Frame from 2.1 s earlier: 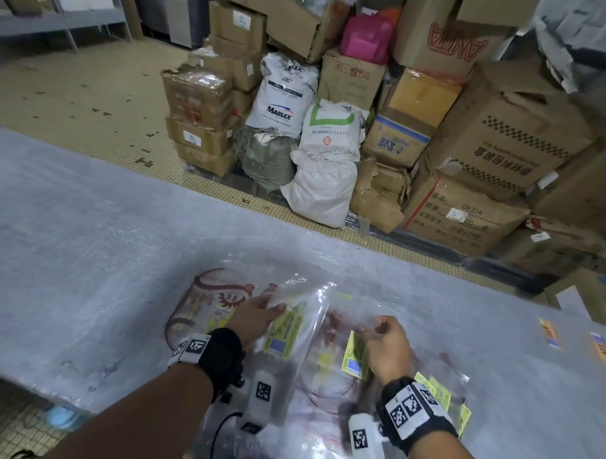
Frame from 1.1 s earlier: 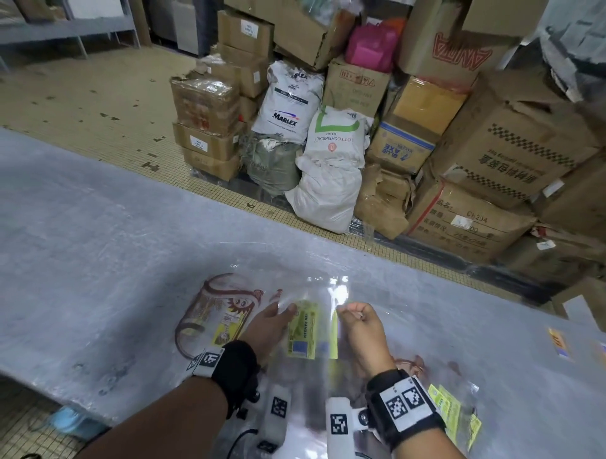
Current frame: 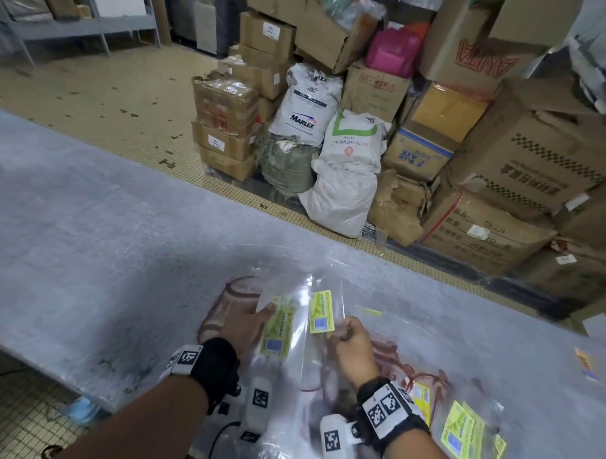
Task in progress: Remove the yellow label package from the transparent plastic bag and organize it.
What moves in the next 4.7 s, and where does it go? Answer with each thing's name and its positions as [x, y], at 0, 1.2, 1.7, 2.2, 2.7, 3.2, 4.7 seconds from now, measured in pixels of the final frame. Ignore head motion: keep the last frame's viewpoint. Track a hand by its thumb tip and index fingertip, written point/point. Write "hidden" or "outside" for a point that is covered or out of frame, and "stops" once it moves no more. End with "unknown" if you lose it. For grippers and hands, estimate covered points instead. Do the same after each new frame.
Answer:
stack of clear bags with yellow labels: [275, 346] [330, 350] [381, 381] [397, 407] [401, 407] [433, 425] [391, 394]
clear bag with yellow label: [457, 432] [457, 432] [460, 441] [467, 451] [465, 452] [485, 445] hidden
left hand: [274, 307]/[280, 311] [342, 302]/[327, 307] [395, 341]/[363, 332] [411, 375]/[376, 360] [423, 373]/[385, 356] [455, 379]/[427, 370] [409, 356]/[370, 338]
right hand: [338, 340]/[332, 332] [357, 333]/[360, 342] [457, 412]/[479, 413] [479, 433]/[499, 429] [465, 439]/[481, 442] [495, 418]/[498, 415] [466, 444]/outside

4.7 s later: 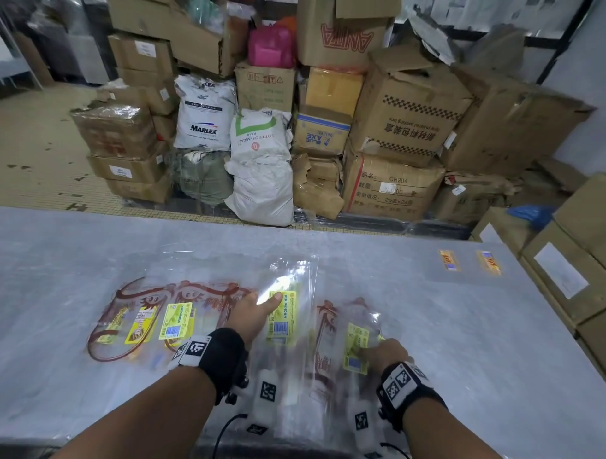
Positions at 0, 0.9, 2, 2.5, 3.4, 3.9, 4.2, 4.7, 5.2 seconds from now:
stack of clear bags with yellow labels: [279, 331] [293, 332] [287, 329] [287, 329] [297, 325] [286, 326] [291, 324] [307, 313] [297, 283]
clear bag with yellow label: hidden hidden hidden hidden hidden [363, 361] [370, 350] hidden hidden
left hand: [277, 292]/[262, 294] [292, 298]/[296, 302] [287, 287]/[270, 285] [285, 292]/[273, 288] [299, 277]/[278, 276] [288, 285]/[277, 283] [291, 284]/[275, 280] [305, 269]/[292, 276] [294, 267]/[285, 260]
right hand: [350, 349]/[368, 360] [322, 288]/[304, 303] [370, 351]/[377, 359] [373, 343]/[383, 349] [333, 290]/[331, 308] [361, 362]/[386, 355] [373, 340]/[378, 343] [323, 279]/[321, 285] [312, 266]/[309, 263]

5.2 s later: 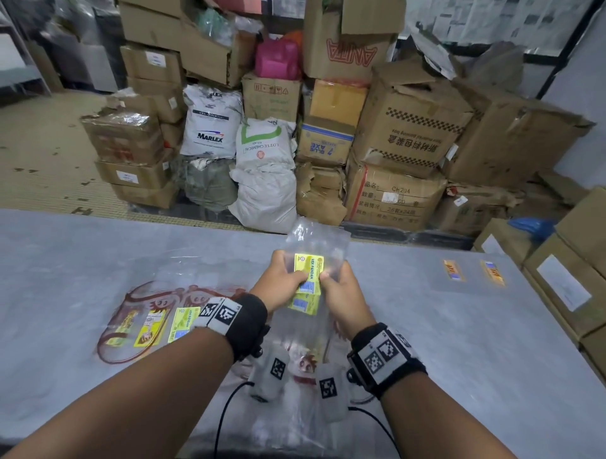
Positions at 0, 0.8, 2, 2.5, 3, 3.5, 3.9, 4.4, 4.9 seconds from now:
stack of clear bags with yellow labels: [307, 289] [298, 291] [283, 312] [280, 310] [284, 300] [346, 263] [368, 252] stops
left hand: [303, 273]/[295, 266] [289, 288]/[286, 267] [246, 304]/[261, 295] [246, 301]/[256, 294] [249, 289]/[250, 280] [305, 252]/[305, 241] [330, 243]/[330, 233] [332, 250]/[327, 242] [338, 245]/[328, 234]
right hand: [322, 273]/[319, 269] [307, 293]/[314, 284] [309, 310]/[315, 309] [308, 310]/[317, 305] [324, 304]/[331, 299] [383, 269]/[388, 267] [396, 255]/[409, 250] [393, 258]/[406, 255] [393, 251]/[403, 250]

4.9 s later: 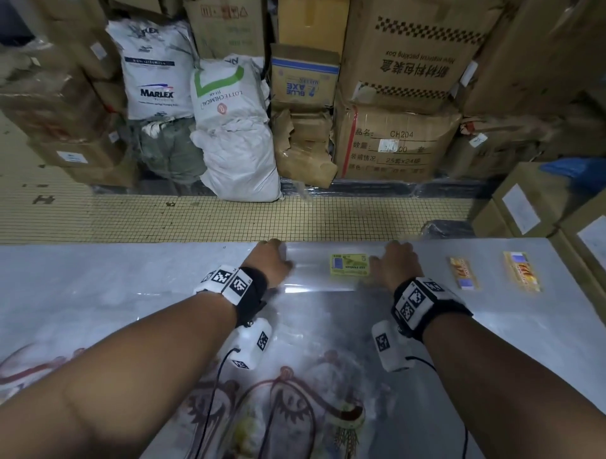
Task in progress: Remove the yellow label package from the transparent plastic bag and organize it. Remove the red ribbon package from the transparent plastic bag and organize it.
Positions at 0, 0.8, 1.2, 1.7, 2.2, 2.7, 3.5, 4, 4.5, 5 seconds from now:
stack of clear bags with red ribbon print: [275, 421] [275, 421] [275, 421] [275, 421] [221, 393] [242, 393] [236, 402] [223, 403] [229, 406] [228, 415]
clear bag with red ribbon print: hidden hidden [90, 408] [90, 408] [90, 408] [103, 411] [121, 441] hidden hidden hidden
left hand: [290, 259]/[279, 240] [167, 352]/[166, 346] [160, 414]/[163, 402] [177, 449]/[157, 392] [164, 418]/[146, 383] [147, 428]/[139, 378] [153, 435]/[179, 394] outside/[228, 426] [156, 433]/[160, 395] [157, 446]/[168, 404]
right hand: [374, 256]/[389, 251] [229, 340]/[243, 344] [230, 412]/[249, 402] [218, 429]/[228, 449] [234, 390]/[229, 381] [256, 399]/[256, 391] [243, 403]/[241, 396] [216, 419]/[226, 416] [241, 409]/[243, 404] [220, 426]/[224, 414]

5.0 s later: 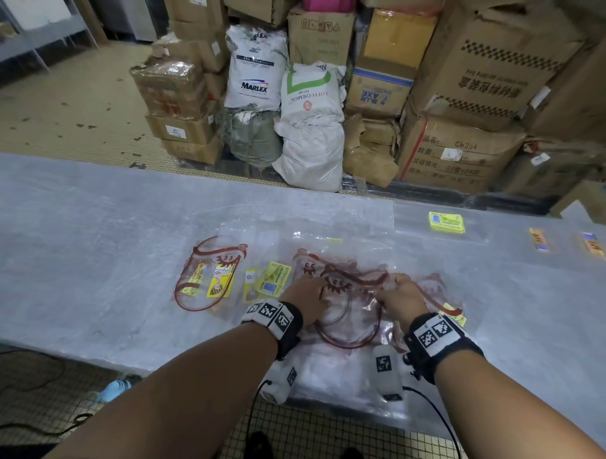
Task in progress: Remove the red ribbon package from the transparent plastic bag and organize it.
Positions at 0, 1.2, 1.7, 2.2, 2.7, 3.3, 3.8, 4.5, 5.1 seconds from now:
stack of clear bags with red ribbon print: [348, 310] [348, 301] [334, 300] [341, 301] [358, 305] [374, 312] [401, 321] stops
clear bag with red ribbon print: [436, 301] [436, 301] [404, 312] [407, 315] [418, 311] hidden hidden hidden hidden
left hand: [328, 299]/[326, 281] [326, 273]/[323, 268] [312, 272]/[308, 260] [326, 272]/[312, 261] [347, 279]/[342, 277] [363, 278]/[346, 258] [393, 292]/[382, 283] [353, 286]/[343, 263] [357, 298]/[353, 287]
right hand: [372, 292]/[376, 285] [373, 287]/[371, 281] [419, 297]/[446, 300] [417, 305]/[436, 309] [407, 285]/[417, 282] [422, 292]/[422, 301] [424, 308]/[423, 302] [427, 303]/[426, 296] [432, 306]/[432, 300]

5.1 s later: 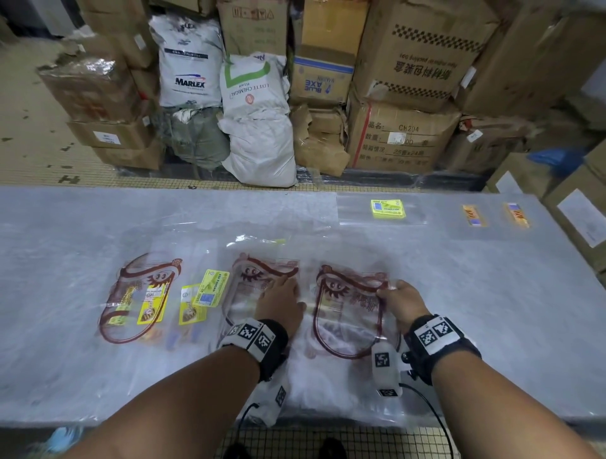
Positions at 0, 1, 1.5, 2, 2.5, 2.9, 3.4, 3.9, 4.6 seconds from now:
stack of clear bags with red ribbon print: [348, 313] [344, 303] [350, 304] [365, 305] [367, 304] [361, 308] [375, 309] [372, 307] [367, 303]
clear bag with red ribbon print: [258, 293] [332, 293] hidden hidden hidden hidden hidden hidden hidden
clear bag with red ribbon print: hidden [256, 316] [256, 316] [257, 308] [273, 310] [337, 314] [374, 330] hidden hidden
clear bag with red ribbon print: hidden hidden hidden hidden hidden [268, 300] [268, 300] [261, 295] [336, 290]
left hand: [302, 300]/[298, 288] [378, 289]/[377, 279] [381, 284]/[381, 278] [301, 294]/[287, 274] [328, 274]/[327, 261] [387, 291]/[387, 288] [367, 310]/[373, 275] [317, 286]/[306, 258] [363, 278]/[364, 267]
right hand: [377, 295]/[376, 290] [384, 292]/[382, 290] [378, 289]/[383, 295] [395, 288]/[392, 288] [393, 286]/[390, 288] [392, 279]/[384, 291] [390, 289]/[386, 287] [400, 291]/[406, 286] [383, 268]/[386, 277]

